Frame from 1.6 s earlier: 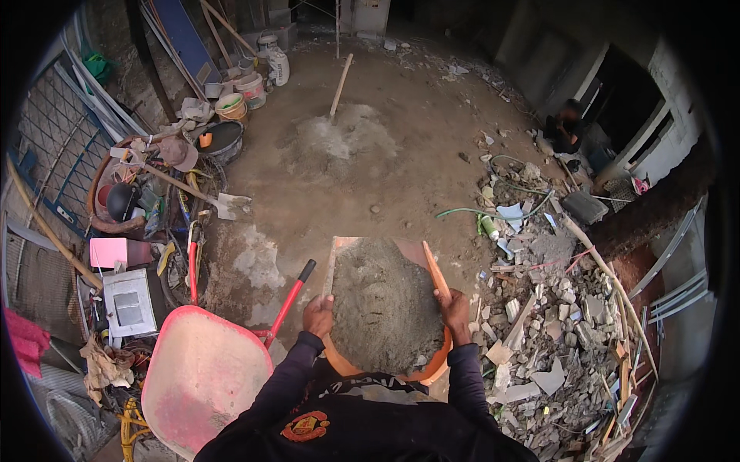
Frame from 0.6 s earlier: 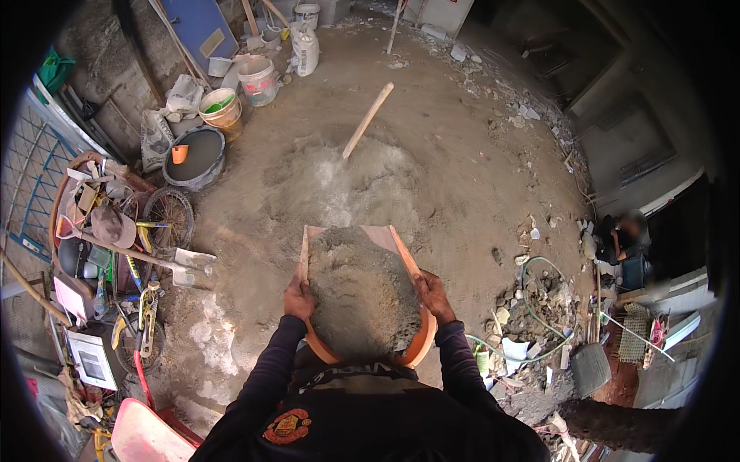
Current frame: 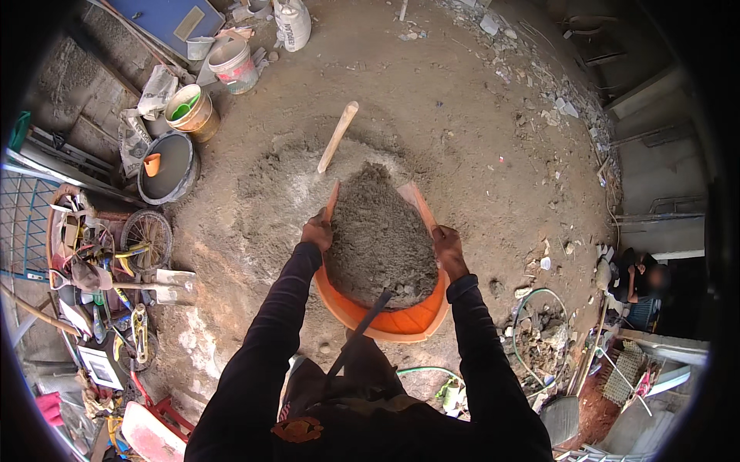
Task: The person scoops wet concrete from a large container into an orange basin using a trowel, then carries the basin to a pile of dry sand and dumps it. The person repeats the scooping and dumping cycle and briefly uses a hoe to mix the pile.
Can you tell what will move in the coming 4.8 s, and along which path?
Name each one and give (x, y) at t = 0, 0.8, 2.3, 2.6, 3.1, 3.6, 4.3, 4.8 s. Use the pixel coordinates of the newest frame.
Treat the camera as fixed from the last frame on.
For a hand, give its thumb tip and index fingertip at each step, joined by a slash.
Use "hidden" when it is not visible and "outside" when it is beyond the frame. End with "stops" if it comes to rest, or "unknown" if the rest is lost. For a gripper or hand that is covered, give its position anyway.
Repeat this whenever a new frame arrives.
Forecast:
orange plastic scoop basin: (380, 261) (307, 320) (348, 288) (283, 293) (261, 300) (366, 255) (490, 122) (502, 78)
left hand: (323, 217)/(322, 212) (255, 294)/(253, 291) (286, 290)/(288, 289) (252, 310)/(255, 307) (246, 314)/(248, 313) (344, 268)/(345, 272) (485, 128)/(482, 134) (499, 86)/(496, 90)
right hand: (436, 225)/(435, 235) (332, 273)/(339, 285) (412, 247)/(409, 254) (397, 262)/(397, 262) (413, 381)/(407, 383) (472, 364)/(468, 366) (533, 284)/(528, 286) (531, 178)/(531, 180)

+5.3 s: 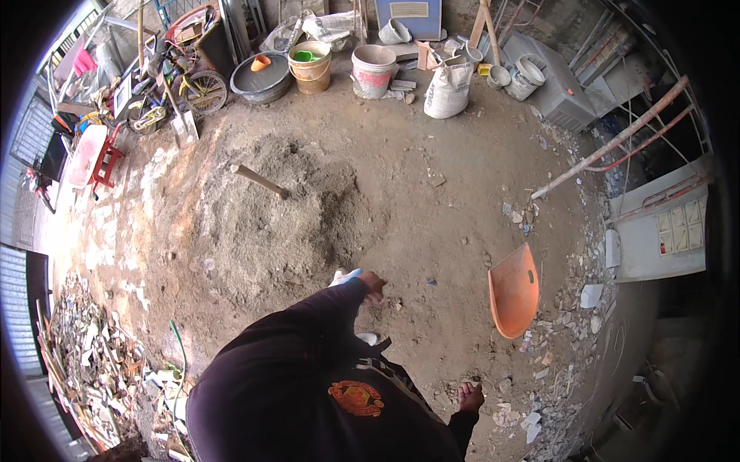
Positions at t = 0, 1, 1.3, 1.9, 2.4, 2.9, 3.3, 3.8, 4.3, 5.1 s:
wooden-handled hoe: (260, 181) (297, 198) (285, 188) (314, 200) (250, 224) (296, 197) (246, 213) (278, 178) (285, 201) (297, 195)
left hand: (390, 284)/(387, 291) (331, 226)/(325, 236) (302, 205)/(298, 215) (396, 207)/(395, 214) (338, 195)/(340, 201) (375, 152)/(378, 158) (322, 179)/(324, 183) (370, 156)/(371, 162) (356, 163)/(359, 166) (365, 205)/(363, 210)
right hand: (482, 384)/(472, 384) (449, 177)/(450, 181) (392, 144)/(395, 147) (309, 204)/(317, 205) (236, 236)/(241, 232) (294, 204)/(298, 200) (234, 223)/(239, 219) (278, 186)/(281, 182) (283, 206)/(289, 203) (291, 200)/(297, 200)

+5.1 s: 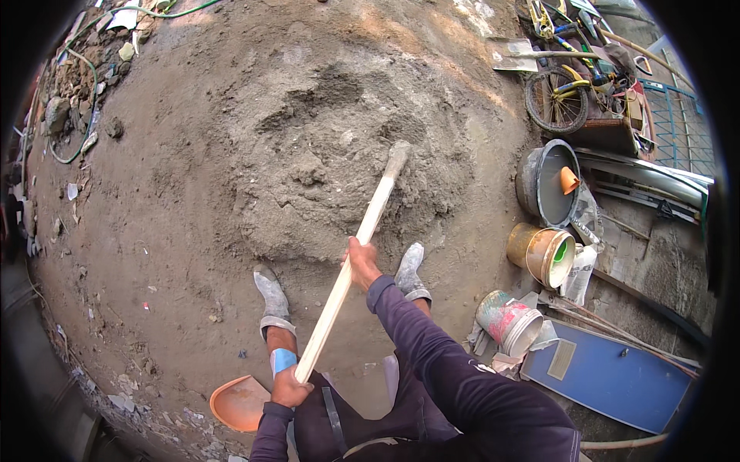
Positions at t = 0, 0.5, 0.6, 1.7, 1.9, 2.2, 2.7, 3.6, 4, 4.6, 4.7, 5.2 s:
wooden-handled hoe: (355, 254) (468, 227) (415, 240) (360, 276) (385, 294) (396, 268) (354, 299) (333, 306) (315, 301) (272, 255) (270, 258) (359, 308)
left hand: (309, 386)/(305, 375) (382, 310)/(378, 301) (348, 324)/(343, 311) (257, 387)/(256, 380) (270, 392)/(265, 385) (354, 384)/(348, 378) (354, 408)/(349, 405) (383, 406)/(378, 403) (374, 383)/(374, 389) (335, 360)/(329, 359) (346, 371)/(343, 371) (369, 442)/(366, 436)
right hand: (350, 238)/(350, 248) (479, 198)/(475, 206) (430, 206)/(424, 214) (349, 268)/(349, 276) (367, 293)/(362, 299) (391, 256)/(387, 264) (342, 295)/(347, 301) (312, 327)/(320, 332) (293, 272)/(308, 269) (230, 225)/(241, 232) (241, 213)/(250, 219) (346, 292)/(351, 296)

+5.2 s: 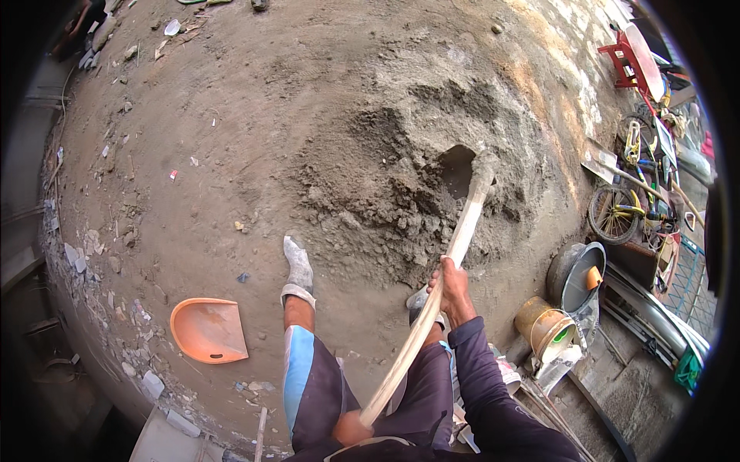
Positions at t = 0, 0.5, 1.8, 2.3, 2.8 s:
wooden-handled hoe: (445, 277) (417, 268) (527, 294) (452, 232) (425, 200)
left hand: (370, 421)/(366, 414) (361, 386)/(354, 382) (457, 325)/(455, 315) (299, 348)/(298, 337) (399, 327)/(390, 325)
right hand: (443, 257)/(441, 263) (423, 235)/(419, 242) (552, 272)/(544, 277) (447, 223)/(443, 227) (427, 170)/(428, 181)

